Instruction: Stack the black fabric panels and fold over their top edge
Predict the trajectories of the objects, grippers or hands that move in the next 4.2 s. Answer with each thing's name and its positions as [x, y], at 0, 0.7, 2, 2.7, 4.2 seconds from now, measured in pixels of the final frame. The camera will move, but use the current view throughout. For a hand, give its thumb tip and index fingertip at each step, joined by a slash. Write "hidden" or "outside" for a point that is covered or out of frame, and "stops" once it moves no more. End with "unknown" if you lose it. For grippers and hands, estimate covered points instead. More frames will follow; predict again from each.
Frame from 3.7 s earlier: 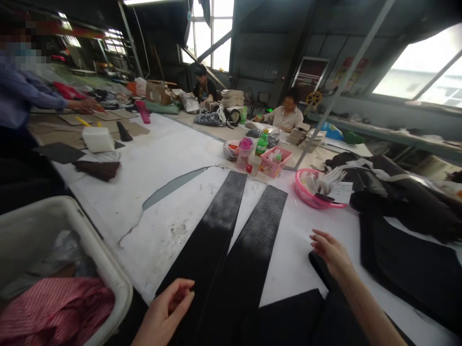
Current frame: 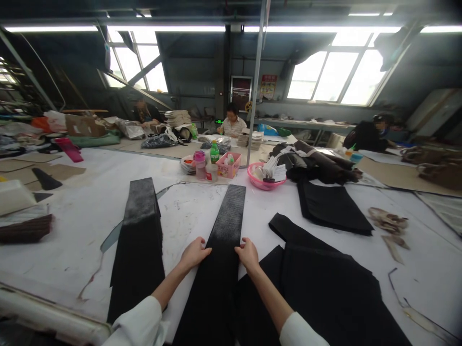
long black fabric stack with gray end: [218, 264] [192, 260] [188, 241] stops
squarish black fabric panels: [328, 293] [328, 293] [328, 293] [374, 322] outside
large black fabric panel: [258, 303] [258, 303] [258, 303] [267, 324] [278, 324]
left hand: [211, 249]/[207, 245] [182, 257]/[180, 259] unknown
right hand: [237, 249]/[240, 239] [210, 242]/[207, 233] [223, 286]/[221, 274] [299, 326]/[297, 304] outside

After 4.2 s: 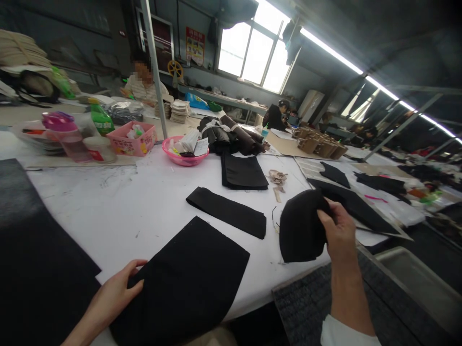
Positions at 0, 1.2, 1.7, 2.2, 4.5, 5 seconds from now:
squarish black fabric panels: [302, 226] hidden [276, 233] [288, 216] [242, 224] [242, 224]
narrow black fabric strip: [227, 211] [223, 210] [190, 200] [143, 186] stops
wire-frame eyeglasses: [276, 223] [276, 223] [276, 223] hidden [283, 227] [288, 230]
left hand: [144, 277]/[146, 264] [184, 184]/[185, 188] unknown

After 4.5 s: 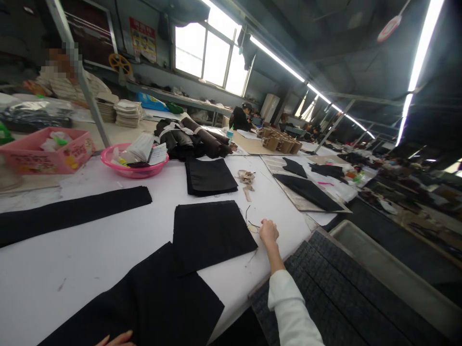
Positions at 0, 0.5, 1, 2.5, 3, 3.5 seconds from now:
wire-frame eyeglasses: [253, 227] [257, 228] [264, 226] hidden hidden hidden
right hand: [263, 226]/[262, 224] [266, 225]/[269, 228] [273, 231]/[274, 235] unknown

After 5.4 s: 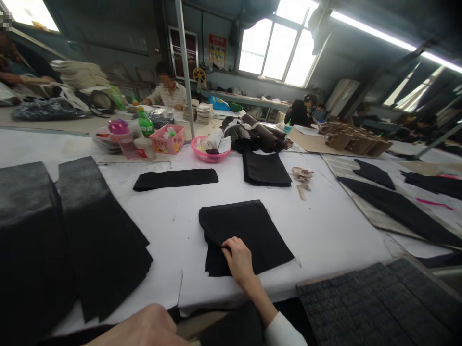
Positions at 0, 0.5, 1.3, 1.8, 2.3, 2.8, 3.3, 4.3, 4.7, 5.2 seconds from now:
squarish black fabric panels: [247, 235] [216, 215] [216, 215] [216, 215] hidden hidden hidden hidden hidden hidden
large black fabric panel: hidden outside [229, 285] [228, 267] [226, 266] [224, 267] [225, 264] [222, 270] [223, 278] [221, 275]
right hand: [225, 249]/[223, 250] [248, 328]/[208, 328] [270, 254]/[265, 233] [258, 237]/[258, 231] [254, 232]/[255, 228] [261, 232]/[257, 220] [260, 234]/[259, 225] [226, 319]/[213, 297] [236, 330]/[225, 324] [198, 243]/[196, 240]

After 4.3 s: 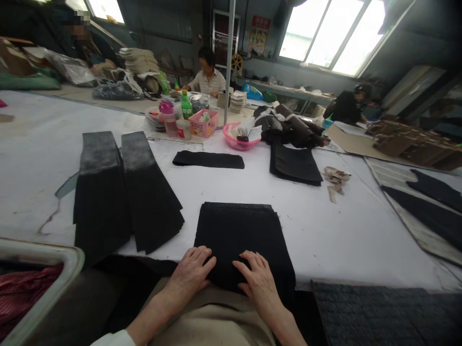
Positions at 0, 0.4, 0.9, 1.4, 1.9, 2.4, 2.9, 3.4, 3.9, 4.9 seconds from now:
left hand: [205, 283]/[216, 261] [211, 292]/[214, 279] [203, 231]/[207, 226] [205, 214]/[207, 215] [208, 211]/[211, 211] [207, 210]/[208, 212] [207, 210]/[209, 212] [206, 212]/[207, 214] [204, 215]/[208, 214] [203, 217]/[210, 212]
right hand: [240, 286]/[232, 264] [249, 296]/[240, 289] [223, 217]/[221, 214] [219, 214]/[220, 213] [219, 214]/[219, 212] [220, 211]/[218, 210] stops

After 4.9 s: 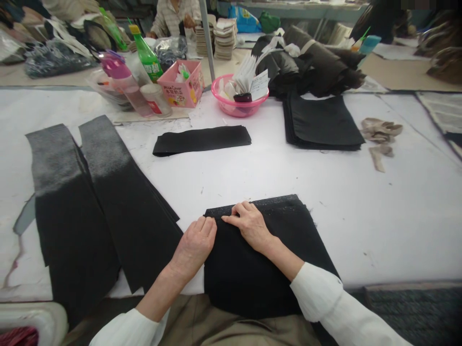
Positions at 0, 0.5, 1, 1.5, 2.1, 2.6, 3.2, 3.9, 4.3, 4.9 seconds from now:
large black fabric panel: [260, 259] [260, 261] [263, 260] [263, 259] [262, 257] [265, 258] [268, 258] stops
left hand: [208, 230]/[216, 219] [209, 233]/[218, 219] [215, 231]/[226, 217] [220, 231]/[234, 217] [229, 229]/[243, 216] [238, 225]/[254, 214] [245, 223]/[260, 213] [255, 221]/[270, 213] [255, 221]/[272, 211] [261, 219]/[278, 211]
right hand: [230, 220]/[223, 219] [238, 219]/[231, 218] [247, 217]/[238, 215] [250, 216]/[242, 216] [260, 215]/[252, 214] [272, 213]/[262, 213] [277, 214]/[267, 213] [288, 212]/[278, 212] [289, 212]/[280, 213] [295, 211]/[286, 211]

